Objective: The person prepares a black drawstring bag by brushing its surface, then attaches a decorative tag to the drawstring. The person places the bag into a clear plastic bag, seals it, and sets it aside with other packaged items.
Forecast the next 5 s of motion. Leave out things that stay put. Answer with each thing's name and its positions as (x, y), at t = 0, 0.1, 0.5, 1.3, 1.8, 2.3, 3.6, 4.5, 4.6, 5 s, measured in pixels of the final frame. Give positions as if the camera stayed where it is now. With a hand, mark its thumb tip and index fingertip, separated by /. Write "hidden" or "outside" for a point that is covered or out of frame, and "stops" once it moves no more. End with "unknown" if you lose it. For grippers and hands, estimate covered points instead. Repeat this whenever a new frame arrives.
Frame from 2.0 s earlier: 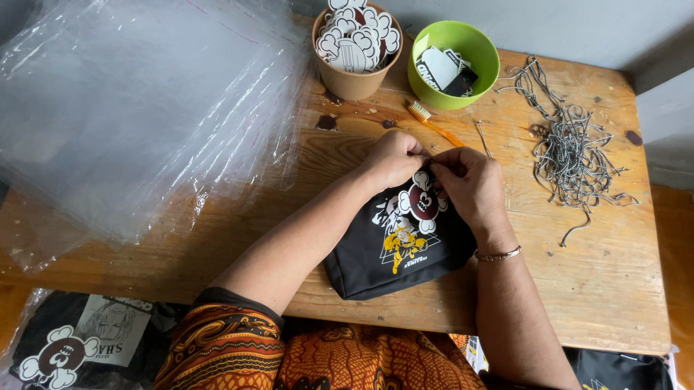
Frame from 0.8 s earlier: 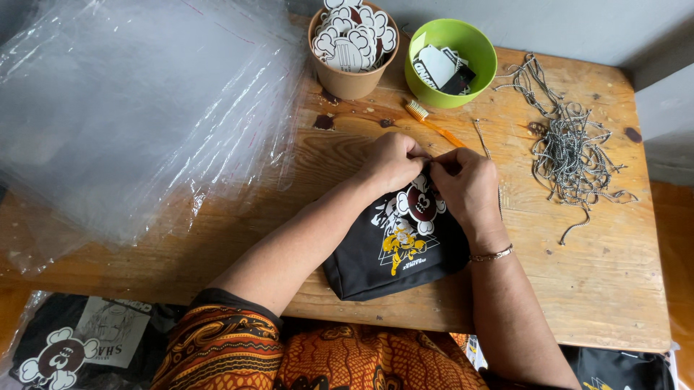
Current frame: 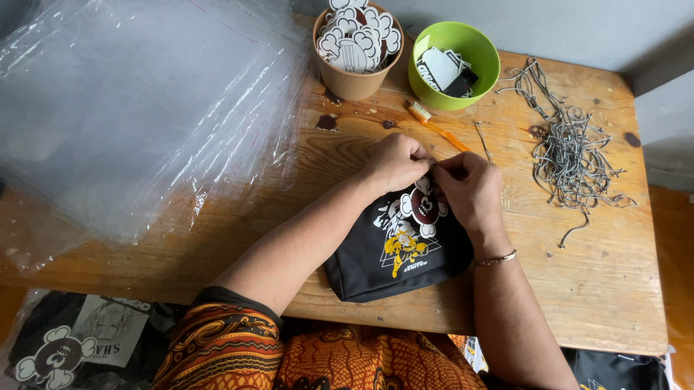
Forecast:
left hand: (431, 163)/(433, 161) (430, 164)/(432, 161) (433, 162)/(432, 162) (426, 171)/(420, 171) (425, 170)/(429, 171) (425, 169)/(421, 170) (432, 168)/(432, 168) (434, 195)/(427, 166) (428, 202)/(422, 181) (421, 195)/(417, 168)
right hand: (438, 170)/(440, 167) (438, 168)/(443, 163) (435, 172)/(438, 168) (433, 176)/(437, 170) (432, 175)/(435, 170) (433, 175)/(433, 169) (440, 168)/(439, 164) (448, 175)/(439, 166) (449, 175)/(439, 164) (454, 178)/(456, 169)

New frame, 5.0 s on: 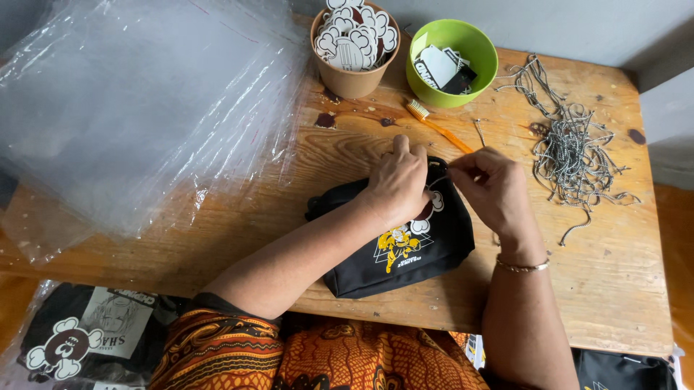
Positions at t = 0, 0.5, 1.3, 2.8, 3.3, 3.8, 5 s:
black printed fabric pouch: (393, 233) (393, 234) (395, 237) (390, 231) (389, 247) (385, 261) (374, 262)
skull and crossbones hang tag: (424, 208) (427, 210) (426, 209) (419, 184) (425, 202) (428, 223) (402, 234)
left hand: (417, 191)/(414, 164) (415, 186)/(415, 163) (411, 192)/(410, 174) (404, 153)/(400, 151) (398, 173)/(397, 176) (404, 194)/(394, 203) (404, 230)/(388, 198)
right hand: (451, 174)/(453, 165) (434, 179)/(429, 168) (435, 220)/(435, 190) (423, 210)/(429, 186) (439, 222)/(441, 206) (437, 236)/(449, 234) (424, 211)/(434, 207)

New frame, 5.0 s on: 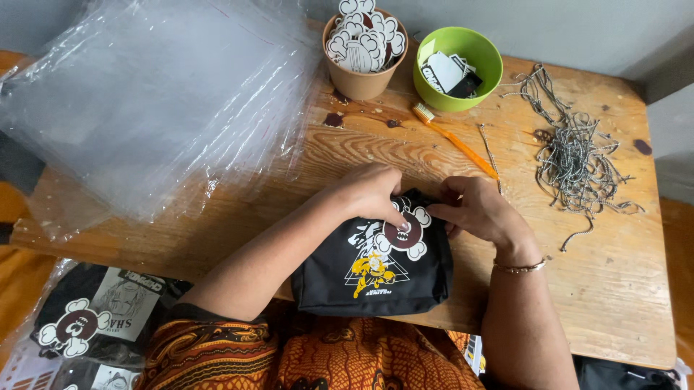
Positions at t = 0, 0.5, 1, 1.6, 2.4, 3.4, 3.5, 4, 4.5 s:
black printed fabric pouch: (374, 257) (356, 236) (354, 230) (357, 210) (342, 211) stops
skull and crossbones hang tag: (402, 230) (385, 210) (375, 203) stops
CHIPIND logo sticker: hidden hidden hidden (454, 46) (389, 234) (350, 248) (348, 250) (340, 243) (346, 251)
left hand: (405, 227)/(391, 196) (397, 193)/(377, 165) (378, 271)/(362, 165) (364, 261)/(358, 166) (386, 241)/(391, 226) (337, 235)/(334, 240) (334, 239)/(330, 241) (334, 238)/(328, 229) (313, 208)/(304, 190)
right hand: (426, 210)/(436, 208) (435, 183)/(448, 173) (440, 79)/(456, 86) (457, 44)/(463, 33) (420, 229)/(419, 224) (381, 243)/(381, 228) (375, 242)/(373, 234) (373, 246)/(371, 233) (395, 204)/(397, 192)

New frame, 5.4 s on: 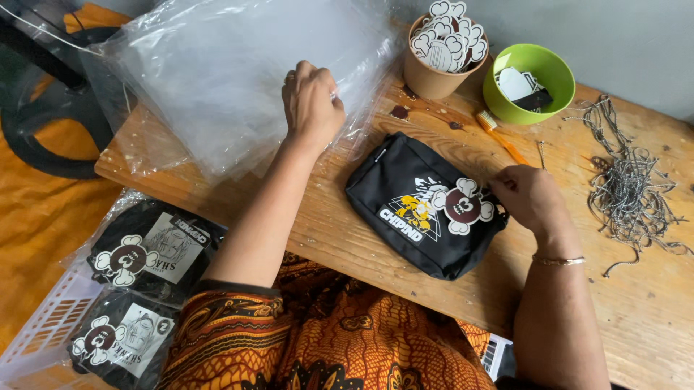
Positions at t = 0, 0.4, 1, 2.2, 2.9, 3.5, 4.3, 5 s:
black printed fabric pouch: (426, 205) (444, 209) (444, 209) (444, 209) (444, 209) (447, 211) (465, 215) (475, 215)
skull and crossbones hang tag: (463, 206) (463, 206) (463, 206) (463, 206) (463, 206) (463, 206) (498, 232) (509, 240)
CHIPIND logo sticker: (401, 225) (401, 225) (401, 225) (401, 225) (401, 225) (401, 225) (425, 230) (436, 214)
clear plastic bag: (293, 108) (340, 162) (364, 170) (335, 159) (306, 163) (297, 175) (321, 170) (327, 158)
left hand: (330, 101)/(332, 93) (386, 154)/(383, 167) (425, 273)/(416, 221) (392, 167)/(395, 162) (343, 163)/(336, 136) (365, 178)/(366, 171) (400, 184)/(396, 161) (388, 143)/(391, 144)
right hand: (496, 186)/(498, 193) (506, 167)/(503, 185) (469, 178)/(470, 180) (424, 196)/(410, 169) (488, 182)/(490, 159) (444, 177)/(455, 150) (449, 179)/(459, 158) (472, 176)/(480, 163)

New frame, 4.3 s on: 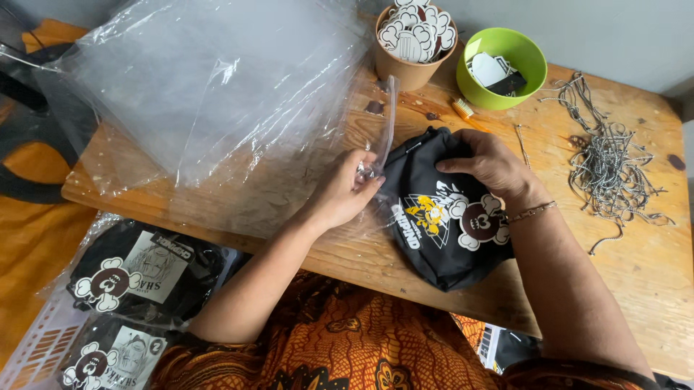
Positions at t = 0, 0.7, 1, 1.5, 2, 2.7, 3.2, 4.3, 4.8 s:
black printed fabric pouch: (445, 208) (455, 207) (482, 210) (494, 218) (490, 221) (483, 210) (461, 199) (450, 190) (439, 184)
skull and crossbones hang tag: (479, 222) (489, 230) (511, 240) (529, 245) (521, 245) (505, 236) (475, 232) (462, 225) (446, 218)
CHIPIND logo sticker: (406, 226) (416, 209) (447, 203) (462, 213) (454, 217) (437, 191) (425, 174) (415, 164) (411, 153)
clear plastic bag: (298, 173) (302, 161) (315, 161) (349, 175) (363, 183) (386, 180) (399, 174) (392, 169) (385, 163)
left hand: (380, 181)/(374, 158) (363, 141)/(366, 141) (376, 147)/(390, 148) (406, 177)/(413, 178) (427, 178)/(429, 180) (451, 198)/(454, 190) (450, 223)/(429, 193) (455, 238)/(425, 185) (394, 240)/(377, 245)
right hand: (429, 171)/(438, 149) (451, 166)/(459, 153) (501, 170)/(493, 158) (511, 175)/(500, 163) (499, 178)/(494, 165) (484, 170)/(492, 165) (485, 170)/(494, 148) (481, 173)/(494, 149) (478, 171)/(492, 152)

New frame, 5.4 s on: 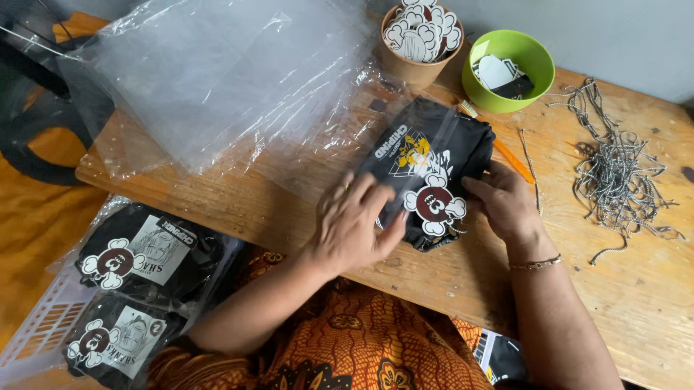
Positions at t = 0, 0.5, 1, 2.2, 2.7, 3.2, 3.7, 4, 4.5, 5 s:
black printed fabric pouch: (428, 171) (408, 165) (389, 162) (379, 159) (384, 159) (386, 156) (379, 157) (369, 151) (367, 147) (386, 150)
skull and crossbones hang tag: (435, 204) (427, 196) (366, 193) hidden hidden hidden (351, 189) (344, 175) (341, 176) (407, 196)
CHIPIND logo sticker: (390, 142) (376, 139) (361, 133) (356, 130) (362, 133) (361, 133) (357, 131) (352, 116) (349, 112) (369, 115)
clear plastic bag: (367, 149) (373, 149) (369, 148) (361, 146) (366, 148) (367, 146) (364, 148) (359, 141) (357, 140) (380, 143)
left hand: (405, 217)/(392, 200) (447, 215)/(416, 158) (424, 226)/(430, 152) (401, 183)/(421, 144) (405, 187)/(428, 148) (413, 185)/(431, 143) (404, 186)/(421, 146) (399, 183)/(413, 151) (406, 194)/(404, 132) (408, 220)/(407, 156)
right hand: (466, 182)/(470, 169) (451, 189)/(455, 181) (430, 190)/(429, 188) (416, 186)/(457, 150) (438, 152)/(441, 145) (419, 172)/(415, 168) (408, 212)/(417, 201) (397, 222)/(408, 212) (411, 208)/(414, 198) (430, 183)/(424, 158)

